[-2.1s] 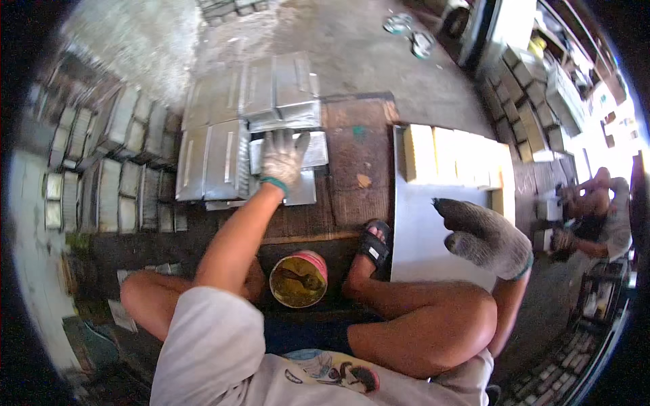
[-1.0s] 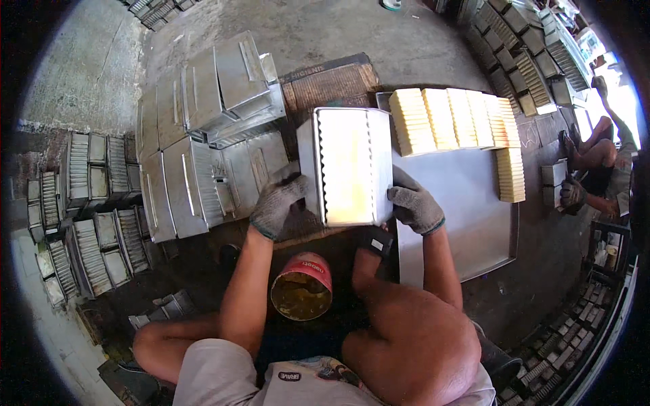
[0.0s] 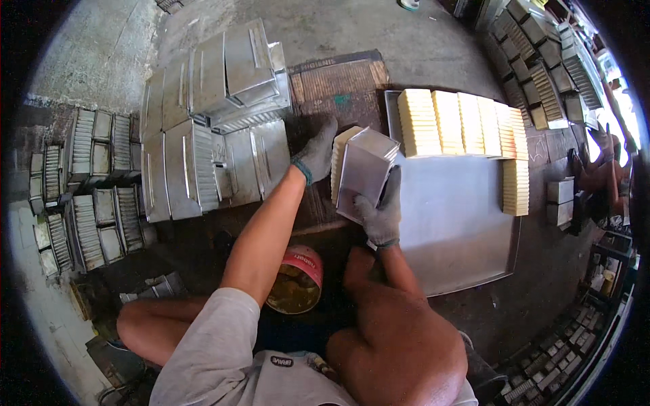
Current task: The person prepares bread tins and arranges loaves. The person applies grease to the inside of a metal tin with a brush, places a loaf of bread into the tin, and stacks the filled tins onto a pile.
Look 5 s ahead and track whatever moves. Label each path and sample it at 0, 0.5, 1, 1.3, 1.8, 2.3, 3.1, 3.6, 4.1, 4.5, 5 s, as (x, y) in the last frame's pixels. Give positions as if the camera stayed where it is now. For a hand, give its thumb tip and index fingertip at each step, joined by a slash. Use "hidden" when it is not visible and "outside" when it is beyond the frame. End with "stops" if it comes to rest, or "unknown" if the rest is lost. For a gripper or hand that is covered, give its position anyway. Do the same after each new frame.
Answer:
ribbed metal bread tin: (367, 173) (427, 190) (488, 220) (532, 236) (342, 139) (288, 169) (198, 222) (216, 216) (242, 227) (229, 241) (229, 236)
ridged bread loaf: (342, 162) (428, 178) (465, 209) (498, 184) stops
wooden-handled grease brush: (291, 281) (291, 281) (291, 281) (291, 281) (291, 281) (291, 281) (291, 281) (261, 317) (194, 389) (169, 328) (154, 242)
left hand: (330, 118)/(354, 130) (285, 168)/(313, 157) (283, 175)/(313, 167) (375, 167)/(397, 163) (305, 157)/(336, 154) (256, 182)/(283, 173) (199, 257)/(214, 234) (197, 252)/(199, 237) (202, 247)/(209, 231) (205, 252)/(216, 239) (207, 241)/(215, 236)
right hand: (356, 198)/(388, 165) (458, 212)/(433, 186) (476, 228)/(500, 228) (541, 264)/(539, 250) (439, 252)/(442, 250) (464, 224)/(463, 228) (296, 279)/(302, 274) (309, 275)/(313, 265) (172, 354)/(153, 328) (187, 325)/(177, 306) (171, 233)/(173, 202)

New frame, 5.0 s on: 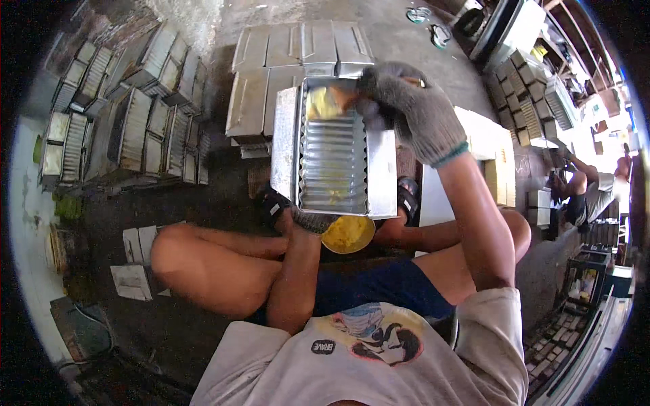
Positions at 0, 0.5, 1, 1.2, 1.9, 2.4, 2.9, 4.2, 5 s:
ribbed metal bread tin: (333, 152) (328, 134) (298, 141) (287, 149) (324, 137) (285, 140) (343, 157) (91, 234) (100, 258)
wooden-handled grease brush: (340, 99) (358, 153) (383, 194) (383, 154) (427, 126) (384, 147) (344, 230) stops
left hand: (302, 156)/(322, 148) (290, 152)/(313, 137) (290, 160)/(310, 144) (274, 163)/(293, 147) (282, 158)/(306, 148) (253, 168)/(269, 152) (321, 165)/(343, 157) (150, 273)/(124, 283) (118, 275)/(93, 281)
right hand: (374, 94)/(367, 84) (357, 161)/(347, 143) (421, 207)/(412, 194) (409, 170)/(402, 151) (457, 129)/(443, 124) (404, 133)/(397, 128) (360, 146)/(380, 71) (95, 238)/(84, 214) (166, 123)/(169, 104)

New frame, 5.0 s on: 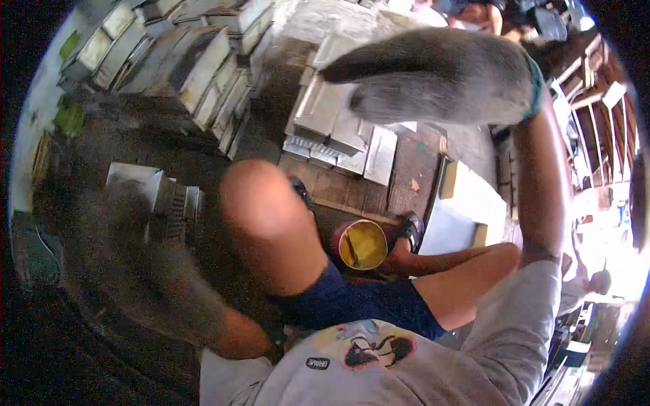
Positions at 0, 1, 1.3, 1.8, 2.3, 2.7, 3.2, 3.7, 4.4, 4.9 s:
ribbed metal bread tin: (381, 154) (393, 173) (415, 185) (426, 189) (457, 225) (470, 251) (500, 255) (410, 179) (350, 162) (344, 157)
ridged bread loaf: hidden (388, 179) (403, 186) (402, 184) (439, 218) (448, 251) (455, 254) (455, 254) (481, 219) (478, 228)
left hand: (160, 214)/(107, 210) (394, 182)/(391, 178) (407, 182)/(405, 181) (406, 155)/(406, 159) (399, 151)/(399, 159) (395, 161)/(399, 173) (439, 181)/(441, 194) (418, 177)/(417, 187) (373, 155)/(382, 163) (305, 172)/(342, 160)
right hand: (374, 95)/(338, 74) (396, 200)/(404, 189) (426, 205)/(417, 201) (414, 205)/(438, 196) (454, 236)/(447, 229) (459, 257)/(474, 262) (491, 272)/(492, 271) (424, 280)/(423, 283) (470, 216)/(463, 215) (368, 251)/(371, 244)

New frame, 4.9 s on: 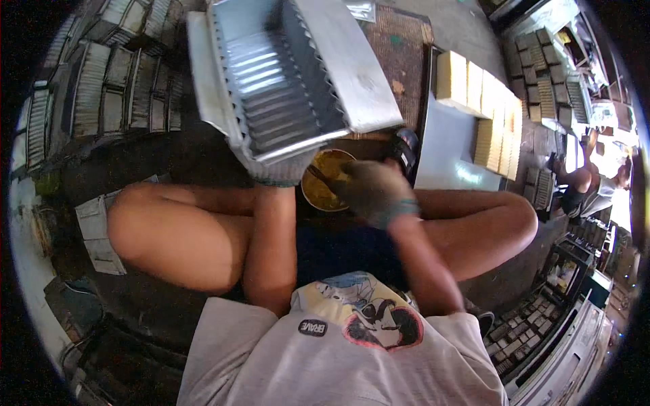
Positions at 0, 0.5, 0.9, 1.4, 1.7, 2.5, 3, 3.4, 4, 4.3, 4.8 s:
ribbed metal bread tin: (287, 76) (332, 78) (334, 75) (355, 103) (356, 92) (346, 75) (293, 87) (300, 62) (284, 73) (325, 87) (249, 73)
wooden-handled grease brush: (323, 177) (390, 140) (491, 91) (426, 50) (370, 27) (380, 84) (393, 176) (357, 173) (408, 118) (405, 85) (379, 162)
left hand: (233, 116)/(278, 83) (266, 115)/(282, 101) (262, 107)/(275, 91) (299, 104)/(320, 98) (283, 106)/(305, 96) (273, 100)/(299, 86) (275, 102)/(296, 86) (243, 103)/(259, 87) (225, 104)/(246, 89) (284, 91)/(305, 85) (202, 126)/(213, 108)
right hand: (349, 186)/(355, 174) (323, 177)/(331, 171) (495, 137)/(492, 108) (385, 152)/(363, 114) (403, 61)/(392, 42) (398, 122)/(384, 92) (463, 161)/(464, 138) (354, 183)/(351, 169) (430, 136)/(417, 126) (384, 93)/(389, 83) (406, 150)/(397, 137)

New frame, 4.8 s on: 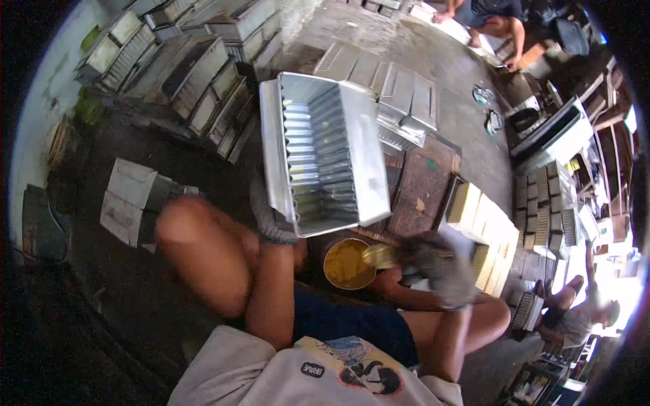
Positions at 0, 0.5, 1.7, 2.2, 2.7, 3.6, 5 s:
ribbed metal bread tin: (323, 154) (389, 201) (117, 164) (114, 184) stops
ribbed metal bread tin: (351, 127) (351, 127) (351, 127) (359, 122) (383, 144) (413, 197) (469, 273)
ridged bread loaf: hidden hidden hidden hidden hidden (410, 198) (459, 264)
wooden-handled grease brush: (394, 257) (344, 257) stops
left hand: (271, 176)/(284, 167) (374, 191)/(378, 179) (112, 193)/(99, 154) (377, 148)/(354, 114) (378, 163)/(386, 134) (410, 193)/(411, 187) (415, 191)/(415, 204)
right hand: (422, 248)/(417, 238) (401, 211)/(397, 198) (514, 182)/(502, 163) (489, 264)/(492, 224) (483, 246)/(488, 220) (420, 224)/(430, 211) (458, 277)/(479, 282)

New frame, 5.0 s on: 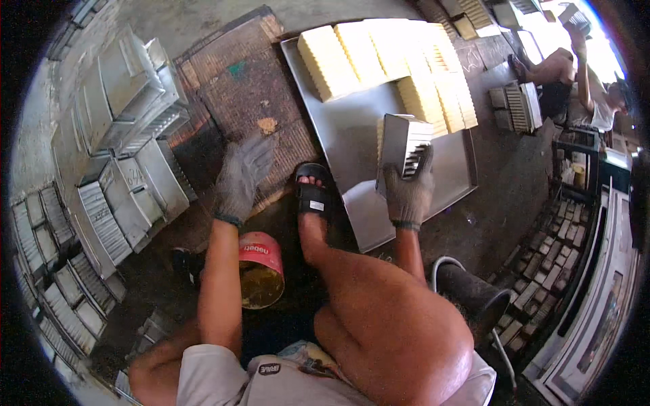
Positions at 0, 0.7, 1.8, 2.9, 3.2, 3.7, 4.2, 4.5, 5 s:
ribbed metal bread tin: (404, 150) (413, 156) (259, 95) (145, 252) (159, 252) (165, 239) (215, 242) (182, 229) (188, 245)
ridged bread loaf: (381, 147) (386, 141) (395, 127) stops
wooden-handled grease brush: (250, 275) (250, 275) (250, 275) (250, 275) (246, 265) (217, 296) (149, 374) (198, 393) (113, 341)
left hand: (232, 147)/(259, 141) (208, 170)/(236, 160) (213, 135)/(259, 113) (135, 284)/(127, 265) (150, 290)/(141, 275) (155, 281)/(146, 266) (174, 273)/(172, 258) (164, 264)/(171, 253) (158, 266)/(164, 253)
right hand: (392, 171)/(428, 151) (399, 175)/(436, 159) (391, 184)/(392, 184) (298, 336)/(294, 296) (246, 273)/(247, 258) (257, 266)/(252, 252) (189, 377)/(160, 361) (197, 379)/(175, 368) (158, 345)/(154, 329)

